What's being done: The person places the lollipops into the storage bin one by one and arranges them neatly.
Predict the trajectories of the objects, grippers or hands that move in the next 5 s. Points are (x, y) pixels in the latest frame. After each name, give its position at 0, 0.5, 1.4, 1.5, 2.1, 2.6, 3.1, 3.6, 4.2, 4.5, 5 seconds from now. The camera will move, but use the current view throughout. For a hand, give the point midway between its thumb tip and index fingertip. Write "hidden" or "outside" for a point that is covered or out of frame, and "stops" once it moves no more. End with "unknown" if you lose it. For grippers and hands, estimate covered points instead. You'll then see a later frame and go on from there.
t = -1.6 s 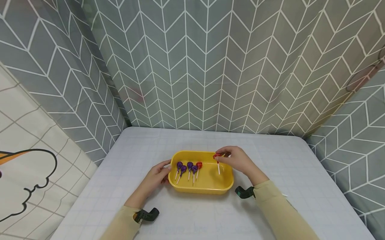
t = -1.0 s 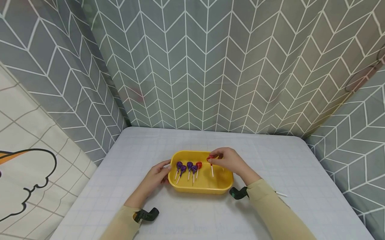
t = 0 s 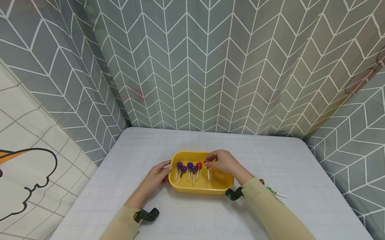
red lollipop with white stick: (208, 167) (207, 170) (205, 175) stops
right hand: (204, 164) (204, 167) (203, 172) (203, 172) (202, 173) (202, 172) (202, 171) (202, 168) (204, 165) (205, 163) (211, 161)

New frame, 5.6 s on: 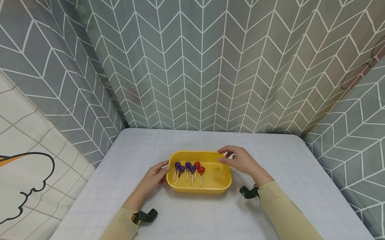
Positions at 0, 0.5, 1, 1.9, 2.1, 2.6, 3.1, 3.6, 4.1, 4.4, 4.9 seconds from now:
right hand: (217, 158) (229, 157) (242, 158) (257, 169) (258, 171) (258, 176) stops

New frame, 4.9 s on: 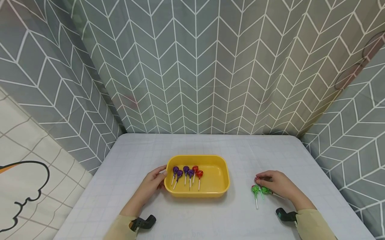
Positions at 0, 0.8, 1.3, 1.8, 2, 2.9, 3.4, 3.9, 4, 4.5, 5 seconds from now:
dark red lollipop with green stick: (259, 185) (260, 181) (259, 175) (257, 173) (256, 171) (247, 165) (241, 163) (236, 162) (235, 163) (230, 162) (225, 162)
right hand: (256, 181) (257, 177) (258, 171) (256, 167) (255, 165) (246, 161) (239, 159) (234, 159) (233, 159) (228, 158) (223, 158)

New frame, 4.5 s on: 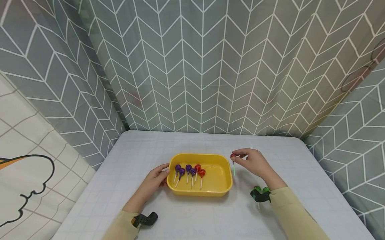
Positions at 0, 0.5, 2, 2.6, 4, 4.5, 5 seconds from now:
dark red lollipop with green stick: (233, 162) (228, 162) (213, 166) (211, 168) (209, 172) stops
right hand: (231, 158) (226, 158) (211, 162) (208, 165) (206, 169) stops

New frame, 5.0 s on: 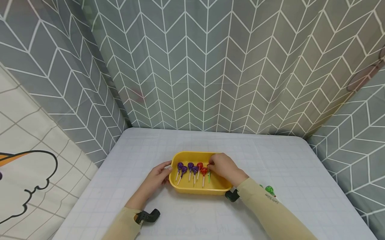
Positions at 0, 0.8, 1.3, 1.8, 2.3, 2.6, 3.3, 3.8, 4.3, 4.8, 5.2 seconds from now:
right hand: (207, 168) (207, 165) (208, 161) (215, 157) (223, 157) (227, 158) (237, 160) (245, 164) (252, 171) (257, 178) (257, 181)

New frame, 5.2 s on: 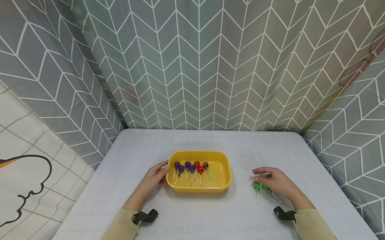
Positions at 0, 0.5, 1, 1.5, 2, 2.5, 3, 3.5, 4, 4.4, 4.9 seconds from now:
green lollipop with white stick: (257, 190) (257, 190) (257, 190) (257, 190) (256, 189) (256, 186) (254, 180) (252, 176) (248, 173) (243, 169) (236, 166)
right hand: (254, 177) (253, 181) (254, 184) (254, 185) (254, 185) (254, 182) (253, 176) (250, 172) (246, 169) (241, 166) (234, 163)

